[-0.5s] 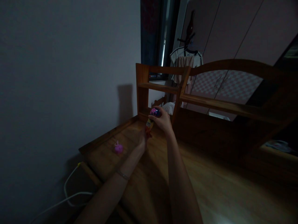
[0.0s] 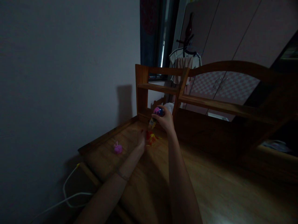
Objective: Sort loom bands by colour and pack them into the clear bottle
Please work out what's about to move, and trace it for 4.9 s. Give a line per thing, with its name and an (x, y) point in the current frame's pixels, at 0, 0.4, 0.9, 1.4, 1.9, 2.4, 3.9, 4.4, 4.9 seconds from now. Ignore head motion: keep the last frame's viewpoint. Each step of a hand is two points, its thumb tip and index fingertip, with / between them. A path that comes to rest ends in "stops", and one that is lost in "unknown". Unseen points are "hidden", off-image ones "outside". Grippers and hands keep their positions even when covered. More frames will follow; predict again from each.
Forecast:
pile of coloured loom bands: (151, 137) (156, 143) stops
right hand: (153, 115)/(158, 107) (155, 114)/(160, 107) (156, 113)/(160, 110) (153, 115)/(156, 111) (154, 113)/(159, 106) (156, 112)/(160, 105) (159, 112)/(163, 105) (154, 117)/(156, 108) (154, 125)/(149, 114)

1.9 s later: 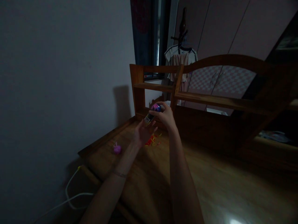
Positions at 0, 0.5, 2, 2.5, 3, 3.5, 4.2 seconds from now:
clear plastic bottle: (154, 111) (156, 111) (158, 111) (152, 114) (150, 117) (149, 115) (148, 112)
right hand: (151, 111)/(155, 105) (152, 111)/(156, 104) (155, 111)/(159, 104) (151, 115)/(152, 107) (150, 124)/(145, 113) (147, 119)/(148, 108) (145, 114)/(147, 103)

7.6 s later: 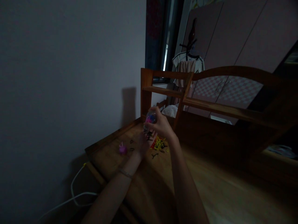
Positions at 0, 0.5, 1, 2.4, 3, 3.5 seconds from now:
clear plastic bottle: (150, 119) (155, 120) (161, 116) stops
right hand: (148, 124)/(149, 112) (153, 124)/(156, 112) (157, 120)/(162, 111) (158, 118)/(162, 111) (156, 119)/(160, 113) (155, 118)/(160, 112)

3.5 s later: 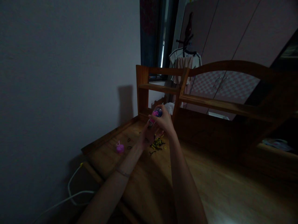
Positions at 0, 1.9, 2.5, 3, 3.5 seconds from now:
clear plastic bottle: (156, 115) (154, 117) (159, 114) (159, 117) (158, 121)
right hand: (151, 116)/(156, 109) (150, 114)/(154, 110) (156, 113)/(159, 107) (158, 121)/(156, 111) (157, 127)/(153, 117)

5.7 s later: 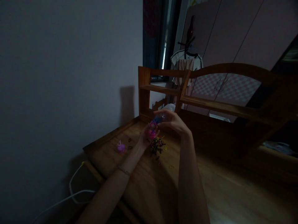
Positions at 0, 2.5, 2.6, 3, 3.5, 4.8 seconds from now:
right hand: (159, 125)/(156, 113) (157, 120)/(157, 111) (158, 120)/(157, 111) (160, 118)/(160, 110) (158, 119)/(159, 113) (159, 117)/(161, 110)

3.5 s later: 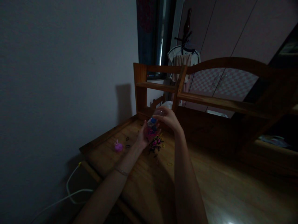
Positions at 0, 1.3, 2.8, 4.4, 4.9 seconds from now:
clear plastic bottle: (156, 118) (157, 115) (161, 114) stops
left hand: (146, 121)/(153, 120) (149, 123)/(151, 121) (148, 125)/(153, 122) (148, 123)/(151, 129) (149, 130)/(151, 123)
right hand: (154, 116)/(155, 110) (155, 115)/(157, 107) (161, 110)/(163, 106) (164, 111)/(166, 107) (163, 111)/(165, 107)

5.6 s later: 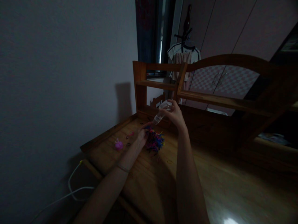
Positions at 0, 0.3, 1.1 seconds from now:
clear plastic bottle: (162, 112) (160, 113) (159, 117)
right hand: (161, 110)/(166, 102) (158, 113)/(161, 104) (157, 117)/(158, 110)

